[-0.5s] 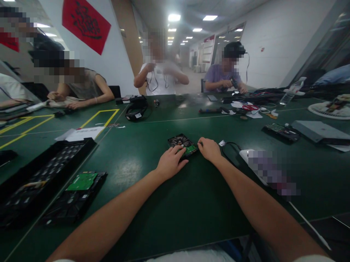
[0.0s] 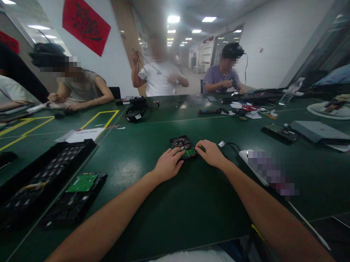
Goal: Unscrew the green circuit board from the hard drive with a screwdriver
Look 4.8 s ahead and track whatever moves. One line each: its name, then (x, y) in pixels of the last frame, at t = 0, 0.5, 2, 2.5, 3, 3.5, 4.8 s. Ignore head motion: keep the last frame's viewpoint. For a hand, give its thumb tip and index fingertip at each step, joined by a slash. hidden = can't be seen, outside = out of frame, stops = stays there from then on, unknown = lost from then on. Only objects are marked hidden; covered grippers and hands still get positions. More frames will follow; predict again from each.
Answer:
yellow and black screwdriver: (202, 148) (199, 151) (206, 143) (209, 137) (208, 137) (207, 137) (205, 135)
right hand: (196, 147)/(196, 149) (194, 150)/(194, 151) (202, 143)/(200, 139) (204, 137)/(206, 128) (205, 138)/(207, 126) stops

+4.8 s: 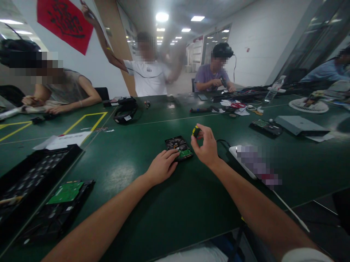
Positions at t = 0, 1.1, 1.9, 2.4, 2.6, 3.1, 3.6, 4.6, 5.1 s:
left hand: (176, 163)/(181, 153) (175, 159)/(175, 151) stops

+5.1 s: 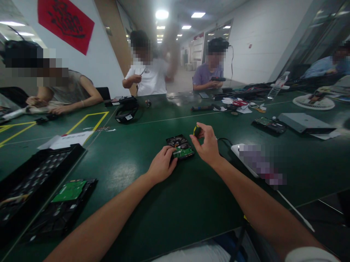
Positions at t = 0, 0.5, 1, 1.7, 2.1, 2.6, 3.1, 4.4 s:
left hand: (176, 158)/(178, 150) (176, 158)/(177, 149) (171, 154)/(173, 148) stops

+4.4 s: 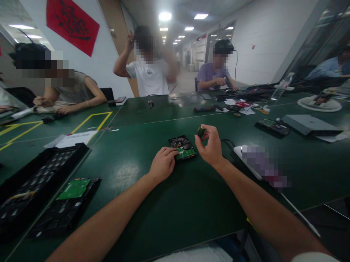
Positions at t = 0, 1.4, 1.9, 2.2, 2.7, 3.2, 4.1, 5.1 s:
left hand: (174, 156)/(180, 152) (181, 161)/(185, 152) (180, 160)/(182, 152) stops

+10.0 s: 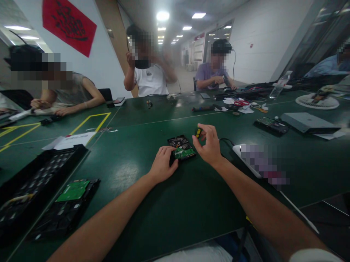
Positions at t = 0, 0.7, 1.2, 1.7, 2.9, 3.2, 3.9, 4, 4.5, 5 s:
left hand: (176, 160)/(178, 149) (176, 160)/(178, 150) (176, 160)/(178, 149) (176, 160)/(180, 152) (178, 160)/(180, 153) (186, 161)/(182, 155) (179, 159)/(182, 152) stops

